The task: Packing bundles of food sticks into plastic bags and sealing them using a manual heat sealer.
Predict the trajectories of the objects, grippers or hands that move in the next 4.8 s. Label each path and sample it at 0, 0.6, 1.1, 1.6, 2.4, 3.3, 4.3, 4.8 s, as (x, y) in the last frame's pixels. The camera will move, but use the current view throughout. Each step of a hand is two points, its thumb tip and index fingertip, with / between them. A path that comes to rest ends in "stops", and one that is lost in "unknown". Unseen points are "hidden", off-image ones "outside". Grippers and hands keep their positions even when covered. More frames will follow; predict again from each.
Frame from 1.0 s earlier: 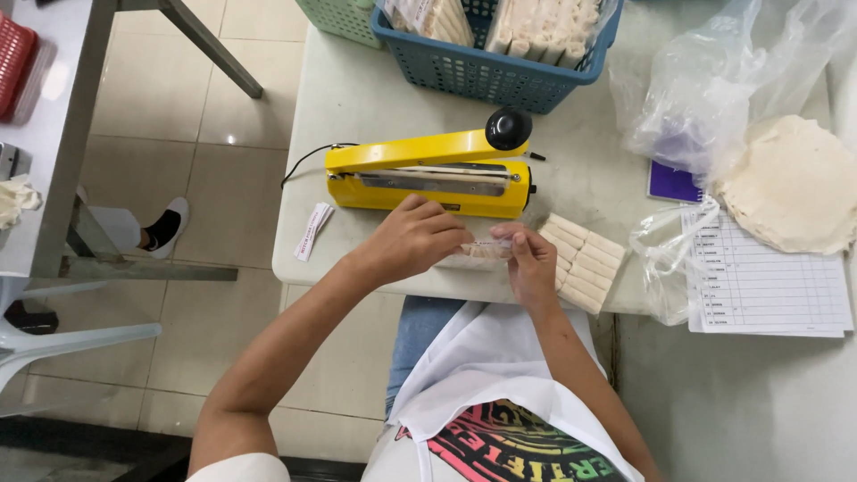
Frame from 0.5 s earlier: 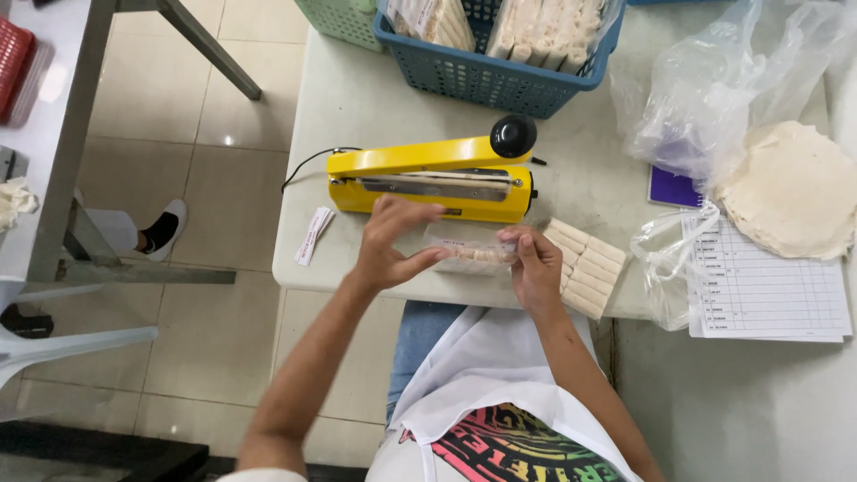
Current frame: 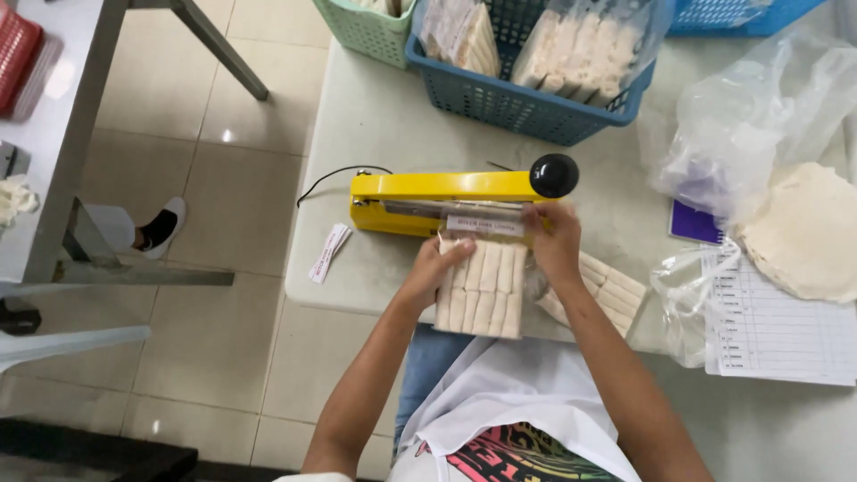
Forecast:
clear plastic bag of food sticks: (479, 281) (459, 273) (462, 267) (457, 278) (477, 43) (470, 42) hidden hidden
clear plastic bag of food sticks: (597, 295) (597, 295) (597, 295) (597, 295) (597, 295) (579, 311) (520, 325) (519, 313)
left hand: (483, 245)/(477, 243) (464, 222)/(458, 237) (467, 225)/(458, 239) (479, 239)/(465, 245) (500, 12)/(498, 16) (565, 339)/(549, 331) (514, 357)/(514, 296) (520, 319)/(512, 298)
right hand: (522, 206)/(524, 216) (507, 177)/(531, 194) (527, 182)/(533, 198) (522, 176)/(530, 177) (679, 355)/(676, 347) (607, 292)/(606, 295) (545, 325)/(537, 313) (559, 260)/(557, 264)

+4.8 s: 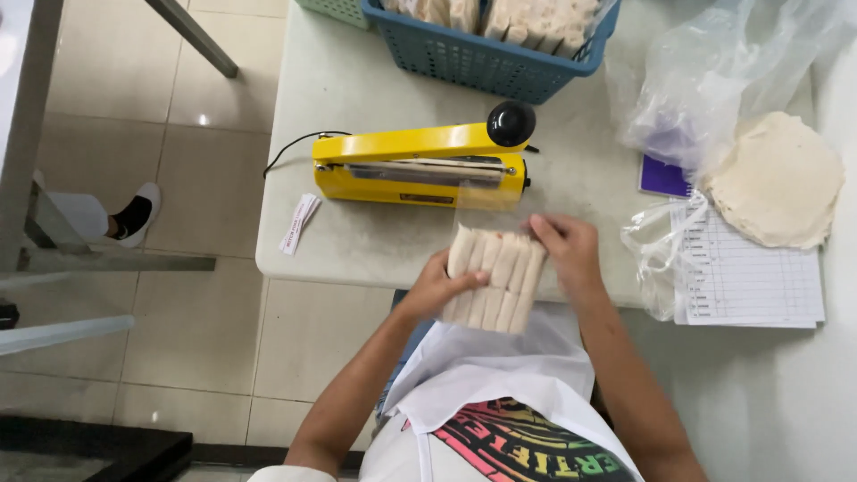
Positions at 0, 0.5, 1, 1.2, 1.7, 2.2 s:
clear plastic bag of food sticks: (491, 274) (430, 228) (428, 216) (411, 217) stops
left hand: (490, 278)/(482, 259) (419, 219)/(421, 218) (418, 206)/(422, 210) (402, 203)/(404, 206) stops
right hand: (527, 218)/(527, 224) (481, 145)/(475, 128) (460, 102)/(490, 126) (477, 127)/(497, 147) (489, 141)/(497, 162) (494, 130)/(502, 151)

